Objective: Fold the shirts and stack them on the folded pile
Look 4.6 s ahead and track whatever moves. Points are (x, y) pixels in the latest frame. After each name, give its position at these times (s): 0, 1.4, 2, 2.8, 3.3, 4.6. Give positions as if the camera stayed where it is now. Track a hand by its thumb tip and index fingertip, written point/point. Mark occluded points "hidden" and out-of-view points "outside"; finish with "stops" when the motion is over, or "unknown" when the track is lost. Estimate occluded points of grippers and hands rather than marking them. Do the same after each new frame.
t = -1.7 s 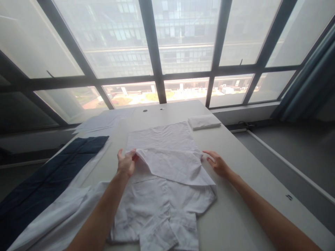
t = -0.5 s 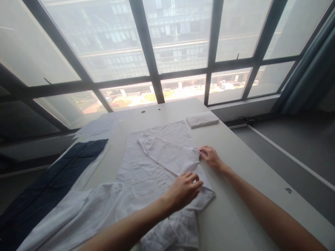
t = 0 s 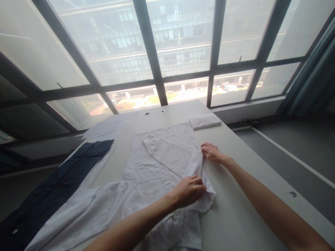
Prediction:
left hand: (204, 192)/(206, 192) (153, 144)/(153, 140) (175, 148)/(173, 140) (215, 208)/(220, 184) (207, 189)/(207, 189) (203, 181)/(204, 165)

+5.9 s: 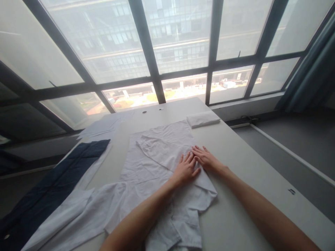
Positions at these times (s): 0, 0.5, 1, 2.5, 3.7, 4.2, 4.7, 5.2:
white long-sleeved shirt: (164, 175) (166, 170) (166, 169) stops
left hand: (200, 170)/(199, 156) (149, 141)/(148, 137) (137, 140)/(135, 141) (158, 146)/(157, 139) (153, 139)/(150, 134) (147, 140)/(144, 136) (105, 179)/(106, 171) (60, 225)/(60, 217)
right hand: (195, 156)/(190, 149) (196, 159)/(191, 151) (196, 159)/(191, 151) (199, 153)/(187, 156) (220, 144)/(206, 143) (220, 143)/(207, 144) (214, 146)/(205, 149) (211, 148)/(204, 150)

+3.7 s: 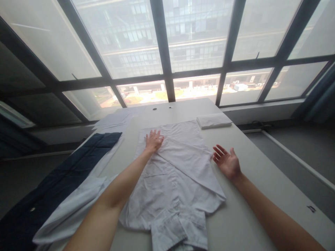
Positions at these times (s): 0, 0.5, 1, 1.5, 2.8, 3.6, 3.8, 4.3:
left hand: (162, 136)/(159, 131) (157, 136)/(153, 132) (118, 169)/(118, 162) (76, 206)/(77, 198) (159, 194)/(163, 181) (120, 183)/(126, 177) (128, 186)/(133, 183) (134, 186)/(138, 178)
right hand: (231, 148)/(216, 145) (232, 147)/(218, 147) (225, 149)/(215, 152) (221, 151)/(214, 153) (168, 173)/(166, 182) (193, 135)/(194, 132) (199, 133)/(199, 129) (191, 118)/(190, 115)

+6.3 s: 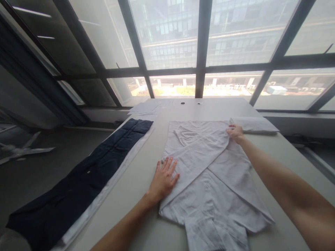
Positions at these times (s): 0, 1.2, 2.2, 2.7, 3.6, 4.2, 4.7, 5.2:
left hand: (177, 174)/(177, 162) (186, 180)/(182, 163) (182, 178)/(183, 164) (165, 164)/(167, 152) (177, 177)/(177, 163) (176, 177)/(177, 163) (176, 176)/(177, 163) (178, 172)/(177, 159)

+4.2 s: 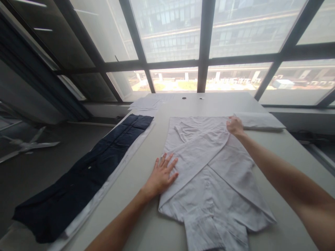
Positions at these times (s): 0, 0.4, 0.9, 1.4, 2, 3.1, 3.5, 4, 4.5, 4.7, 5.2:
left hand: (176, 173)/(177, 159) (176, 173)/(177, 159) (178, 169)/(177, 156) (179, 166)/(177, 153) (186, 185)/(189, 170) (187, 183)/(192, 169) (187, 182)/(191, 169) (174, 168)/(175, 156) (155, 154)/(157, 147) (171, 164)/(175, 155) (180, 172)/(183, 160)
right hand: (225, 122)/(227, 119) (209, 138)/(209, 132) (232, 155)/(232, 145) (236, 158)/(236, 148) (236, 158)/(236, 148) (226, 169)/(220, 158) (235, 176)/(225, 163) (240, 168)/(238, 156) unknown

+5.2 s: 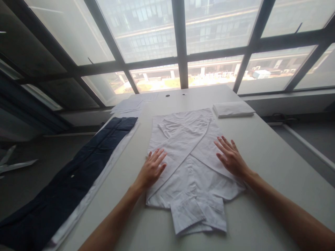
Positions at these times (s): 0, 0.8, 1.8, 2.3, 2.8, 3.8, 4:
left hand: (165, 165)/(168, 153) (176, 215)/(180, 198) (174, 189)/(167, 197) (190, 201)/(195, 181) (187, 209)/(190, 181) (155, 159)/(154, 161) (161, 176)/(161, 177)
right hand: (217, 153)/(214, 143) (220, 188)/(214, 189) (217, 188)/(221, 192) (210, 198)/(199, 183) (215, 211)/(207, 183) (222, 193)/(224, 193) (241, 174)/(239, 171)

